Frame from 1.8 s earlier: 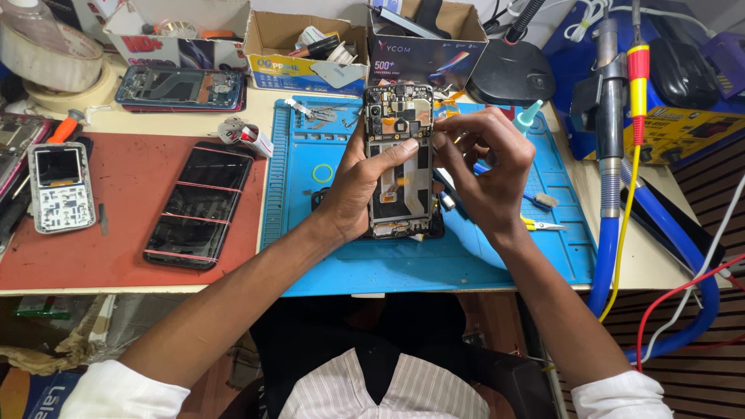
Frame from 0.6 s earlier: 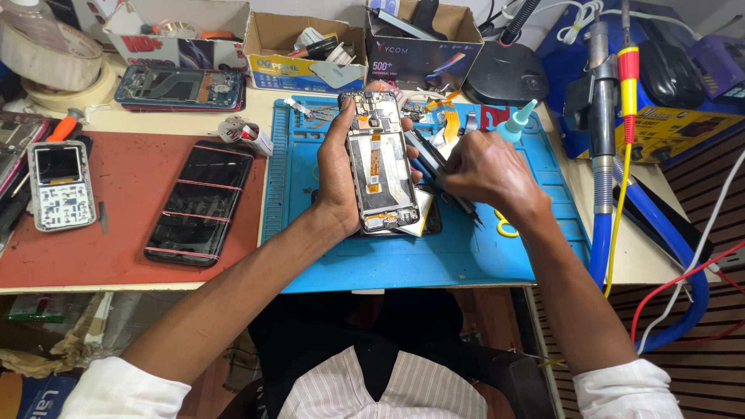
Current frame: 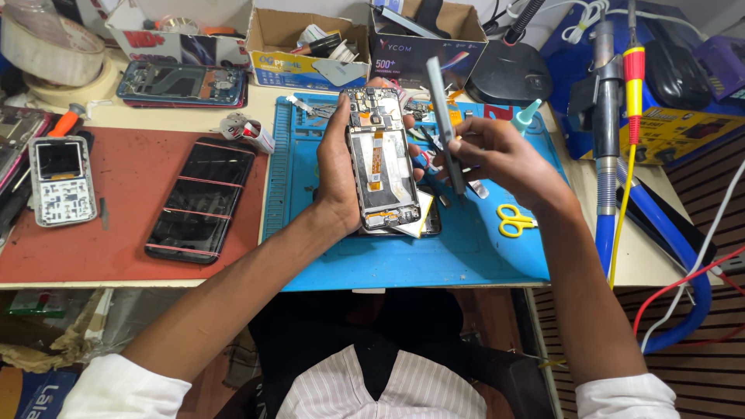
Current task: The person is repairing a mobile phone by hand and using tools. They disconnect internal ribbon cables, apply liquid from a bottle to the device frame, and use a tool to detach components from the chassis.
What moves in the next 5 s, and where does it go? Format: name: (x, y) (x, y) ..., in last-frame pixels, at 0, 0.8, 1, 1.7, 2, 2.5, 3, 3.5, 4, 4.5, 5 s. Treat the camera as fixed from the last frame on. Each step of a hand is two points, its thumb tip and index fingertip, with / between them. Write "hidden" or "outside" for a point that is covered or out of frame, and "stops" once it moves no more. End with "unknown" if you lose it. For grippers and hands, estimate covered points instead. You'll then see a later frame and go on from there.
grey pen-shaped electric screwdriver: (446, 128) (520, 84) (513, 88) (513, 93) (513, 94) (514, 99) (517, 105) (517, 113) stops
left hand: (339, 96)/(386, 83) (328, 98)/(377, 83) (336, 101)/(384, 86) (339, 101)/(389, 85) (338, 101)/(389, 86) (344, 103)/(391, 87) (351, 107)/(403, 101) (353, 106)/(414, 128) (350, 107)/(401, 105) (348, 103)/(409, 118) (349, 105)/(409, 118)
right hand: (454, 141)/(446, 147) (488, 96)/(524, 59) (483, 99)/(516, 66) (480, 102)/(514, 73) (479, 104)/(514, 75) (474, 107)/(507, 85) (482, 106)/(500, 93) (481, 116)/(499, 100) (483, 114)/(506, 99) stops

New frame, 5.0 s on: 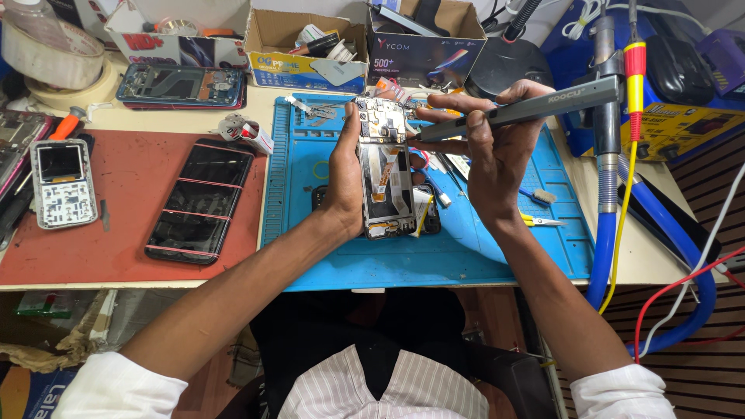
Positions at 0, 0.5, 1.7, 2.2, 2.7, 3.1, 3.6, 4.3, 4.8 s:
grey pen-shaped electric screwdriver: (514, 113) (514, 114) (432, 144) (439, 178) (447, 184) stops
black tweezers: (453, 170) (453, 170) hidden hidden (452, 114) (449, 123) (493, 100) (472, 120) (472, 121)
left hand: (343, 106)/(404, 118) (343, 107)/(404, 112) (328, 107)/(392, 112) (332, 109)/(396, 119) (333, 111)/(403, 122) (333, 110)/(403, 123) (331, 110)/(401, 125) (336, 108)/(409, 135) (335, 108)/(407, 135)
right hand: (479, 110)/(500, 101) (478, 110)/(501, 101) (431, 164)/(443, 146) (442, 157)/(442, 149) (454, 125)/(460, 118) (448, 125)/(454, 117) (469, 108)/(499, 85) (439, 123)/(461, 112) (439, 123)/(463, 112)

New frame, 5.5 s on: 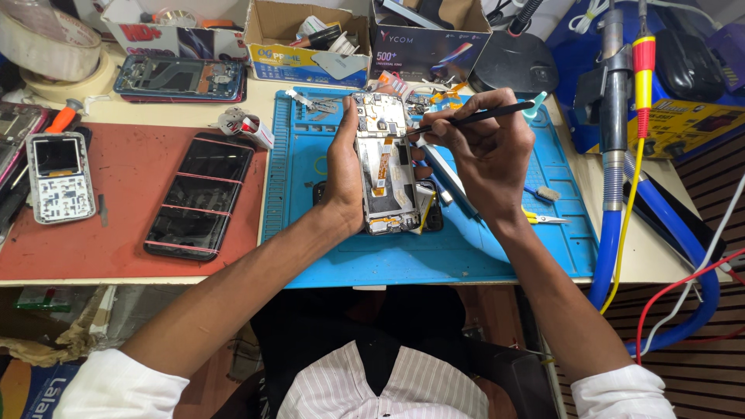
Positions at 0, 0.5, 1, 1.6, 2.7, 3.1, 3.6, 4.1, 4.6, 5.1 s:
opened smartphone chassis with exposed circuit board: (385, 164) (386, 163) (387, 164) (387, 164) (317, 117) (321, 120) (367, 137) (401, 165) stops
black tweezers: (471, 118) (476, 119) (479, 118) (483, 118) (418, 156) (406, 170) (498, 107) (529, 103) (526, 106) (539, 109)
left hand: (341, 99)/(414, 126) (342, 98)/(412, 122) (344, 100)/(412, 117) (342, 96)/(414, 114) (243, 81)/(305, 62) (250, 78)/(310, 60) (307, 73)/(370, 54) (344, 89)/(430, 82) stops
right hand: (441, 122)/(465, 110) (443, 122)/(469, 109) (446, 121)/(471, 110) (450, 121)/(475, 108) (396, 175)/(411, 160) (385, 194)/(399, 180) (474, 113)/(495, 98) (503, 102)/(529, 83) (501, 104)/(528, 83) (509, 104)/(541, 95)

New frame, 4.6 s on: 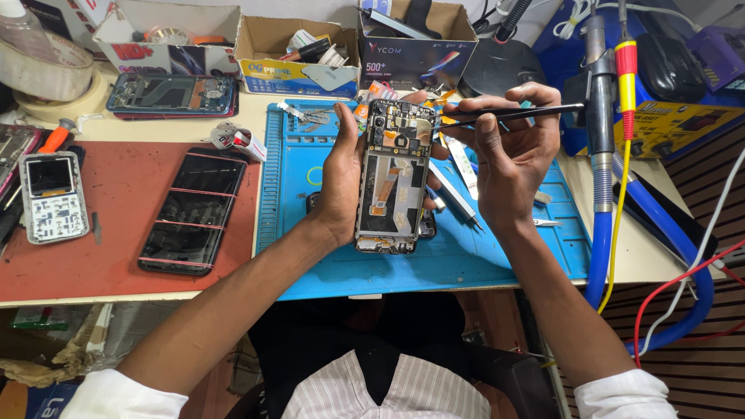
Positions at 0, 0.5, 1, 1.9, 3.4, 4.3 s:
opened smartphone chassis with exposed circuit board: (393, 177) (392, 176) (382, 171) (371, 175) (373, 181) (378, 188)
grey pen-shaped electric screwdriver: (451, 191) (451, 191) (451, 191) (451, 191) (486, 76) (511, 105)
black tweezers: (510, 115) (523, 118) (499, 142) (425, 141) (447, 165) (447, 165)
left hand: (333, 104)/(422, 96) (330, 103)/(420, 94) (356, 108)/(395, 90) (347, 111)/(375, 89) (319, 103)/(383, 106) (338, 105)/(400, 119)
right hand: (486, 113)/(512, 92) (494, 114)/(524, 103) (457, 133)/(489, 124) (436, 157)/(429, 132) (485, 89)/(479, 70) (475, 107)/(499, 93)

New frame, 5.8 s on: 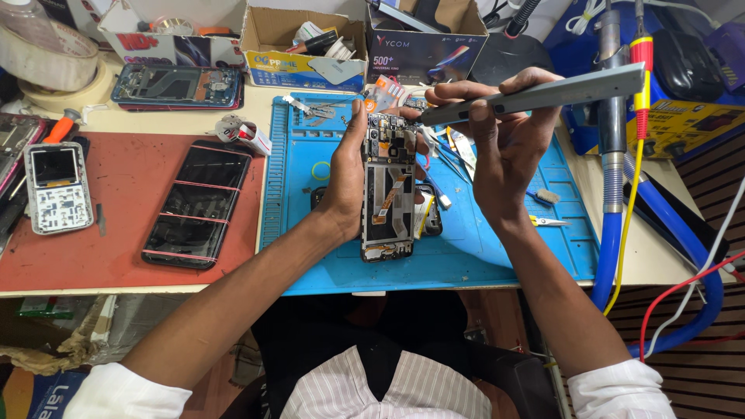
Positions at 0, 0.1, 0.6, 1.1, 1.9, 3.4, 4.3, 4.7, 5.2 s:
grey pen-shaped electric screwdriver: (530, 99) (531, 99) (531, 99) (531, 100) (537, 102) (435, 180) stops
black tweezers: (458, 161) (458, 161) (458, 161) (458, 161) (458, 161) (482, 96) (468, 137) stops
left hand: (350, 99)/(414, 116) (352, 100)/(416, 116) (350, 101)/(414, 117) (350, 99)/(415, 117) (343, 98)/(412, 115) (333, 100)/(403, 109) stops
right hand: (481, 100)/(509, 91) (483, 98)/(509, 91) (482, 101)/(509, 91) (481, 100)/(511, 90) (487, 104)/(518, 80) (453, 112)/(467, 93) (433, 127)/(450, 131) stops

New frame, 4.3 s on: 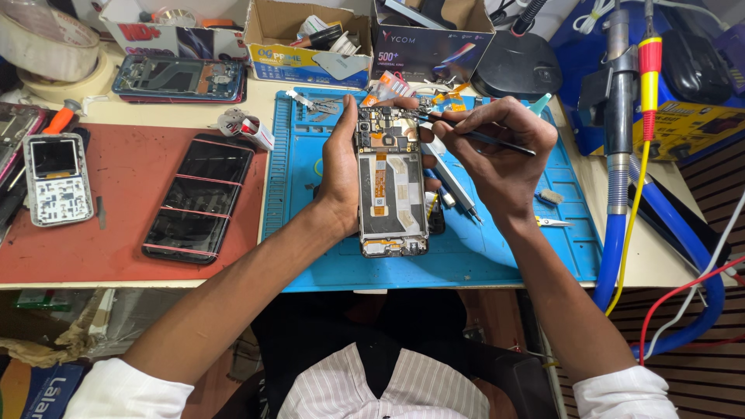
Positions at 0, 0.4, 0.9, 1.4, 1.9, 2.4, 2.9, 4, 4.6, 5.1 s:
opened smartphone chassis with exposed circuit board: (391, 182) (391, 181) (390, 181) (389, 181) (390, 183) (336, 129) (323, 128) (333, 133) (369, 157) (379, 163)
black tweezers: (477, 135) (477, 133) (479, 134) (477, 131) (482, 125) (483, 133) (416, 194) (499, 146) (450, 139) hidden
left hand: (343, 94)/(413, 105) (343, 94)/(413, 105) (342, 93)/(413, 104) (339, 90)/(415, 103) (363, 94)/(416, 108) (260, 67)/(309, 43) (250, 73)/(287, 57) (263, 72)/(307, 57) (314, 74)/(385, 67) (329, 71)/(406, 76)
right hand: (442, 124)/(460, 128) (442, 123)/(460, 127) (447, 122)/(462, 124) (454, 123)/(468, 123) (456, 117)/(474, 119) (452, 131)/(470, 129) (400, 205)/(416, 200) (468, 158)/(487, 148) (434, 141)/(445, 134) (425, 132)/(443, 126)

